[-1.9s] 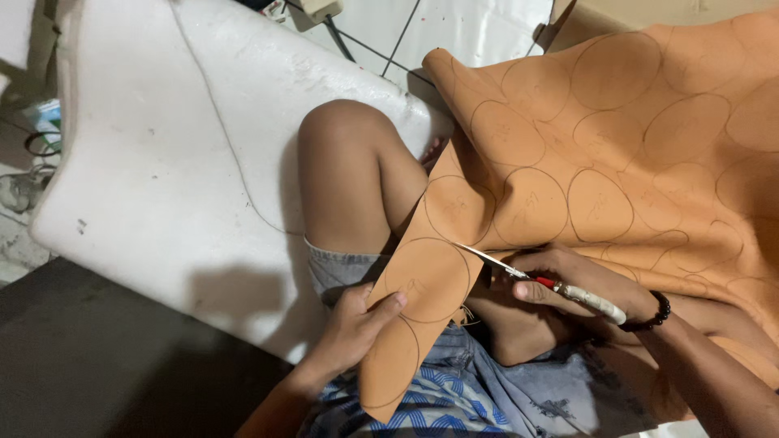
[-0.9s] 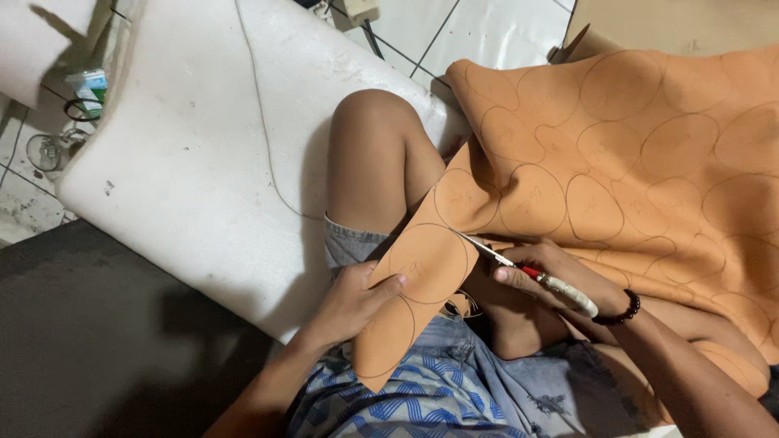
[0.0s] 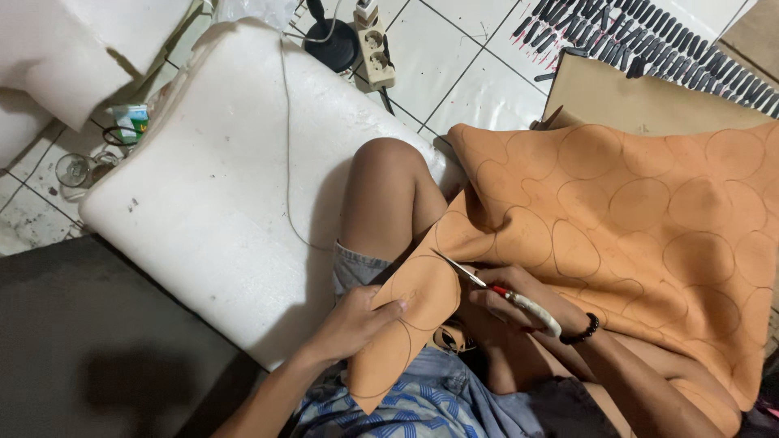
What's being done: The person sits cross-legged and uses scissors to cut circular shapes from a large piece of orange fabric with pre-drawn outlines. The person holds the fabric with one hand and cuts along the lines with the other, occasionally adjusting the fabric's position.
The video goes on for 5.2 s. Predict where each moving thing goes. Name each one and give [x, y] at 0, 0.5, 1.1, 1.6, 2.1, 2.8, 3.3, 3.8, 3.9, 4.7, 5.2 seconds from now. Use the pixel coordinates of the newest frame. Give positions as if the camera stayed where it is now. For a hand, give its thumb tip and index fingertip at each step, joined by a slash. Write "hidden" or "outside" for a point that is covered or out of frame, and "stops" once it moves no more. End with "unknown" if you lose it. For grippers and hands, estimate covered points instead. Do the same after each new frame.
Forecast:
red-handled scissors: [493, 290] [479, 300] [475, 306] [488, 350] [475, 325] [482, 299] outside outside outside outside outside
large orange fabric sheet with drawn circles: [621, 231] [625, 242] [660, 289] [651, 304] [652, 289] [663, 309] stops
orange fabric piece with circle outline: [424, 292] [395, 302] [383, 339] [375, 347] [373, 339] [398, 314] [503, 419] outside outside outside outside
orange fabric piece with pointed corners: [380, 363] [353, 373] [333, 401] [322, 398] [325, 393] hidden hidden outside outside outside outside
left hand: [408, 308]/[419, 305] [399, 315]/[388, 325] [389, 357]/[373, 361] [380, 362]/[370, 357] [379, 351]/[369, 352] [388, 326]/[387, 300] [478, 426]/[519, 373] outside outside outside outside
right hand: [473, 301]/[486, 314] [458, 322]/[472, 334] [449, 317]/[464, 335] [470, 344]/[477, 364] [452, 335]/[452, 344] [462, 292]/[429, 278] outside outside outside outside outside

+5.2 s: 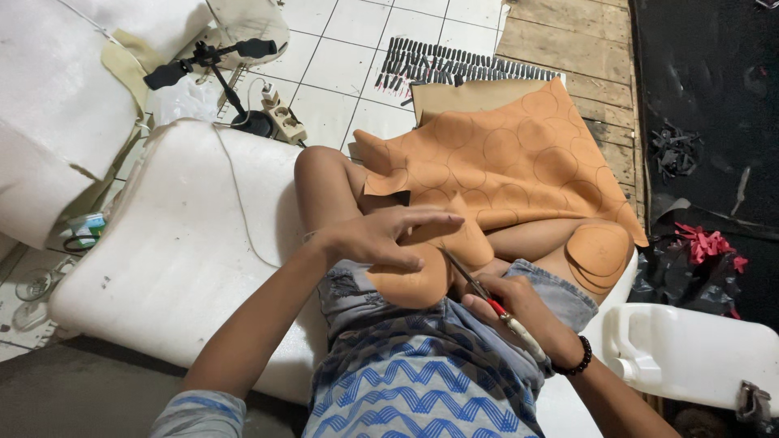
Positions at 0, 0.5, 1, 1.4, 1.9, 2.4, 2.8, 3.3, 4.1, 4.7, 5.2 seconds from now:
red-handled scissors: [494, 305] [487, 304] [481, 301] [479, 305] [479, 307] [487, 267] [496, 270] [492, 273] [471, 300] stops
orange fabric piece with circle outline: [463, 237] [469, 244] [474, 245] [462, 243] [347, 207] [438, 236] [446, 264] [439, 255] [424, 244] [417, 242] [426, 247]
orange fabric piece with pointed corners: [409, 280] [410, 283] [410, 287] [390, 289] [346, 247] stops
left hand: [426, 275]/[463, 230] [425, 284]/[466, 236] [428, 291]/[465, 241] [422, 281]/[455, 232] [335, 234]/[337, 211] [424, 255]/[410, 207] [444, 267]/[451, 262] [443, 252]/[438, 252] [423, 245]/[418, 243] [417, 242]/[412, 238] [428, 247]/[422, 245]
right hand: [465, 304]/[479, 311] [460, 300]/[471, 306] [456, 293]/[462, 302] [445, 300]/[460, 308] [452, 308]/[451, 310] [471, 253]/[462, 262] [471, 269]/[474, 284] [476, 261]/[468, 269] [450, 286]/[454, 304] [447, 290]/[446, 294] [447, 290]/[454, 301]

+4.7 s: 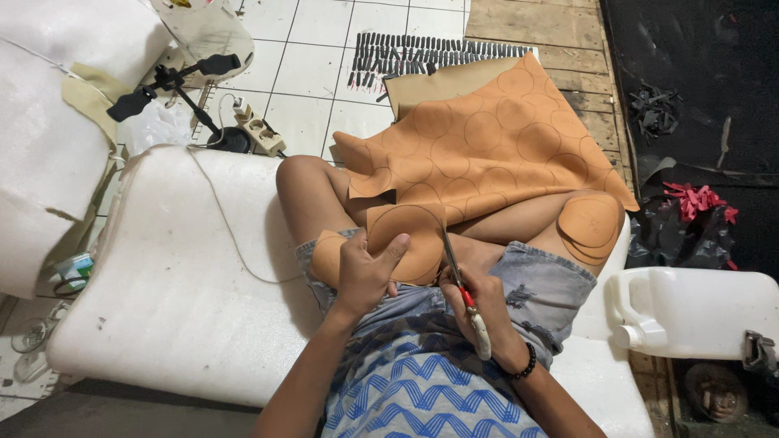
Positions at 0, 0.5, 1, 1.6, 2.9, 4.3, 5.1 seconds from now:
orange fabric piece with circle outline: [405, 243] [415, 248] [412, 248] [410, 238] [416, 241] [410, 253] [441, 237]
left hand: [406, 243]/[400, 239] [416, 248]/[411, 245] [414, 247]/[409, 245] [400, 242]/[403, 235] [425, 249]/[420, 249] [422, 261]/[411, 274] [437, 302]/[436, 242]
right hand: [443, 286]/[442, 290] [443, 285]/[452, 296] [443, 283]/[448, 292] [446, 289]/[444, 291] [446, 284]/[442, 286] [447, 289]/[444, 293] [464, 277]/[468, 290]

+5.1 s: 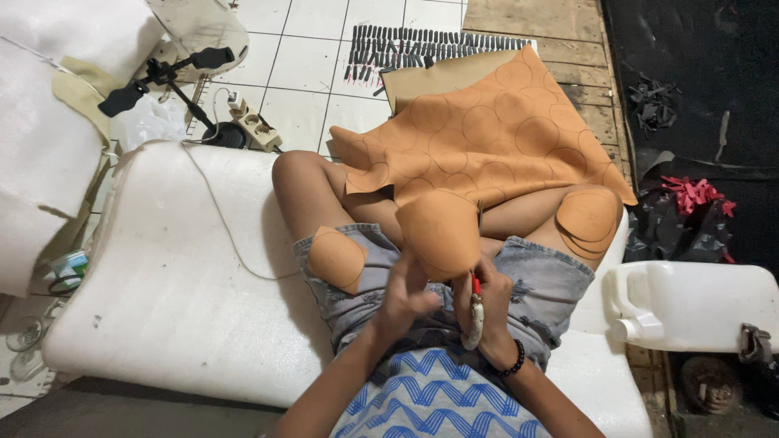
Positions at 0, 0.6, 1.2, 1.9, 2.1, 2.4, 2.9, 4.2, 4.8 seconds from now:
orange fabric piece with circle outline: [439, 234] [421, 226] [414, 236] [414, 241] [415, 242] [414, 242] [410, 238] stops
left hand: [435, 299]/[434, 239] [434, 241]/[434, 234] [432, 248]/[418, 222] [434, 256]/[420, 232] [435, 254]/[427, 234] [430, 250]/[430, 236] [422, 252]/[411, 224] [415, 251]/[410, 226] [427, 255]/[412, 222]
right hand: [463, 274]/[466, 286] [446, 277]/[451, 285] [443, 279]/[445, 298] [442, 278]/[446, 298] [443, 277]/[447, 297] [444, 275]/[448, 294] [446, 278]/[438, 284] stops

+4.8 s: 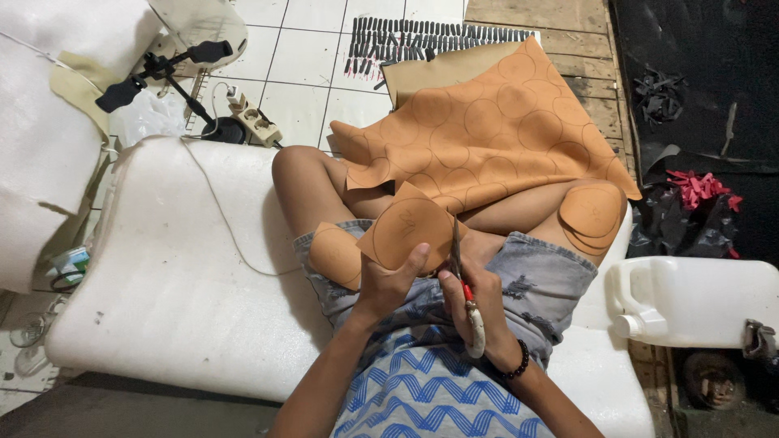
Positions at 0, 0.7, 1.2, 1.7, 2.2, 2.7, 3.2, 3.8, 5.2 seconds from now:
red-handled scissors: [465, 291] [464, 295] [467, 294] [464, 295] [463, 295] [462, 297] [475, 260] [468, 273] [459, 287]
orange fabric piece with circle outline: [411, 231] [407, 231] [409, 237] [403, 236] [405, 239] [399, 239] [429, 243] [414, 223] [411, 225]
left hand: [427, 251]/[412, 218] [424, 254]/[407, 220] [429, 260]/[413, 222] [419, 260]/[408, 225] [419, 263]/[412, 230] [413, 261]/[407, 236] [409, 251]/[422, 230] [424, 243]/[427, 247] [421, 238]/[413, 248]
right hand: [446, 275]/[443, 285] [443, 280]/[437, 283] [446, 278]/[443, 286] [442, 280]/[438, 283] [443, 280]/[436, 283] [441, 281]/[436, 287] [460, 253]/[457, 270] [454, 258]/[446, 253] [441, 270]/[430, 278]

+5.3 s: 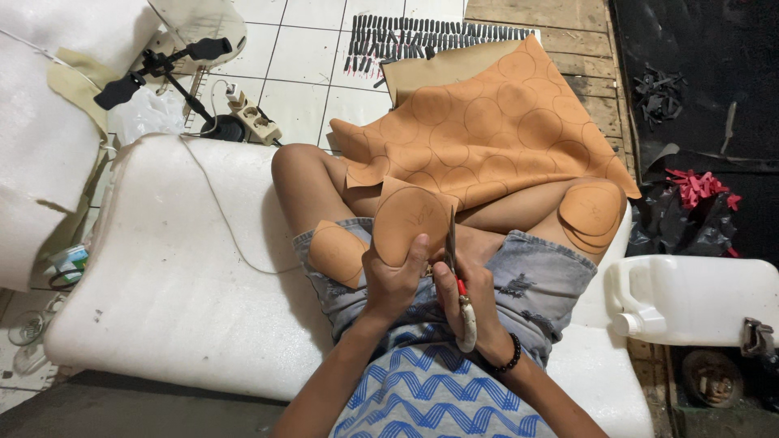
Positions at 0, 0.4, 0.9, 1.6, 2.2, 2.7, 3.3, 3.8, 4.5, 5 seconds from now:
left hand: [421, 235]/[413, 245] [424, 243]/[414, 238] [422, 248]/[416, 243] [424, 254]/[417, 257] [412, 256]/[411, 229] [429, 254]/[429, 236] [426, 257]/[427, 238] [420, 256]/[420, 233] stops
right hand: [440, 269]/[433, 279] [443, 266]/[441, 288] [441, 274]/[436, 286] [445, 274]/[442, 289] [441, 275]/[434, 285] [440, 271]/[443, 296] [442, 273]/[447, 301] [444, 273]/[439, 286] [441, 278]/[440, 302] [444, 272]/[447, 296]

